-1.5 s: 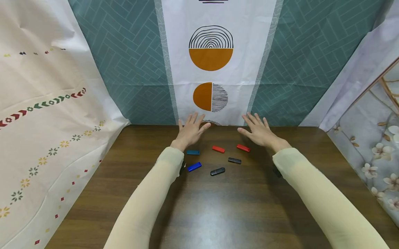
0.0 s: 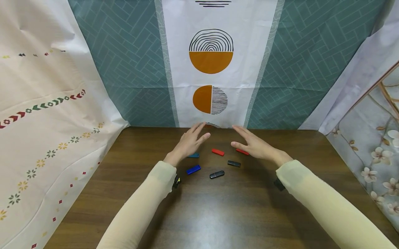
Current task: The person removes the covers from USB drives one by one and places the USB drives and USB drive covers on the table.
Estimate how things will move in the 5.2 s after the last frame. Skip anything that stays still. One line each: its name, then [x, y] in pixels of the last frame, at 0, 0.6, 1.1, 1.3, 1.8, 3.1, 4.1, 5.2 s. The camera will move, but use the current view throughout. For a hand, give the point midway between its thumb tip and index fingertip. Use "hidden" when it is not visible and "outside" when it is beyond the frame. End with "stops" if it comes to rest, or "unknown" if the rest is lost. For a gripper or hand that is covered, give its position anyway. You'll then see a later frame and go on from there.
left hand: [206, 128] [209, 132] [212, 137] unknown
right hand: [230, 135] [227, 141] [224, 148] [224, 150] [223, 158] [219, 170] [217, 175] [220, 173]

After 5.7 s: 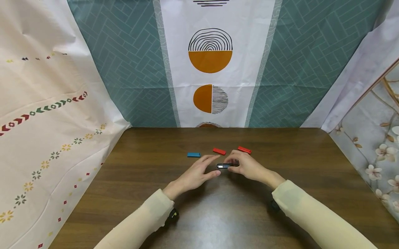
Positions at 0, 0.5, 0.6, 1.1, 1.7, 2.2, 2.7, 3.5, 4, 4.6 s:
black USB drive: [226, 166] [230, 163] [230, 163] [232, 162] [231, 161] [232, 158] stops
black USB cap: [219, 166] [223, 163] [224, 162] [225, 162] [224, 161] [224, 158] stops
left hand: [218, 164] [221, 161] [222, 161] [222, 161] [223, 160] [224, 160] [224, 160] [224, 157] stops
right hand: [224, 168] [228, 164] [229, 164] [230, 164] [229, 163] [230, 161] [229, 161] [230, 157] stops

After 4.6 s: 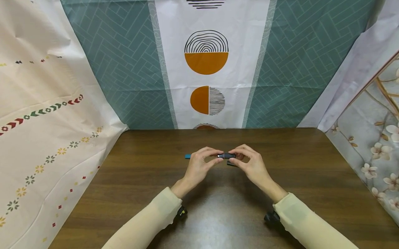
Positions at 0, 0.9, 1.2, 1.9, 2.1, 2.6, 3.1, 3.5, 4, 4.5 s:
black USB drive: [228, 156] [228, 157] [229, 157] [231, 157] [231, 155] [231, 154] [232, 149] [231, 148] [229, 145] [224, 140]
black USB cap: [220, 156] [219, 157] [219, 157] [219, 157] [219, 156] [218, 154] [217, 148] [217, 147] [211, 143] [208, 138]
left hand: [221, 157] [221, 158] [221, 158] [219, 158] [219, 157] [218, 155] [218, 150] [218, 147] [211, 143] [207, 139]
right hand: [227, 157] [227, 158] [228, 159] [230, 158] [230, 157] [231, 155] [231, 151] [231, 150] [228, 147] [224, 141]

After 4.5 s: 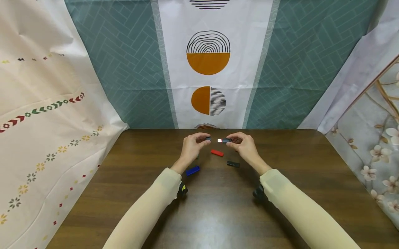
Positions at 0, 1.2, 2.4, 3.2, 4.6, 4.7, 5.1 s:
black USB drive: [225, 140] [217, 134] [214, 142] stops
left hand: [208, 139] [203, 134] [202, 143] [202, 144] [204, 139] [205, 140] [209, 139]
right hand: [225, 141] [217, 134] [213, 143] [212, 144] [220, 138] [221, 137] [225, 138]

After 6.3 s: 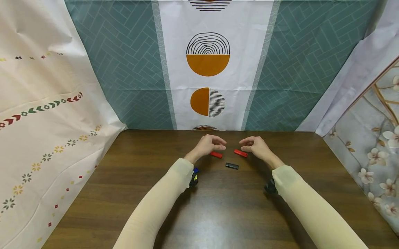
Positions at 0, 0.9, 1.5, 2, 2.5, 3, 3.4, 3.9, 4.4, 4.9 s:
red USB drive: [241, 154] [241, 154] [241, 154] [239, 152] [240, 153] [240, 153] [240, 151] [239, 150] [236, 150] [232, 150]
left hand: [224, 146] [227, 149] [228, 149] [231, 149] [232, 149] [233, 150] [232, 149] [230, 150] [225, 149] [223, 149]
right hand: [239, 146] [242, 150] [241, 151] [241, 153] [240, 154] [240, 154] [240, 153] [239, 152] [236, 151] [231, 152]

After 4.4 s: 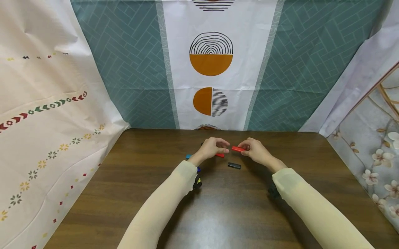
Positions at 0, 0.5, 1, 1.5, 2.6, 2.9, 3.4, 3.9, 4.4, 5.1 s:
red USB drive: [238, 149] [234, 150] [230, 152] [227, 150] [226, 151] [226, 151] [227, 150] [224, 150] [220, 151] [221, 152]
left hand: [228, 148] [226, 149] [223, 151] [222, 151] [221, 151] [221, 151] [222, 150] [219, 149] [216, 151] [217, 152]
right hand: [238, 151] [234, 152] [230, 154] [227, 152] [226, 153] [227, 152] [228, 151] [225, 151] stops

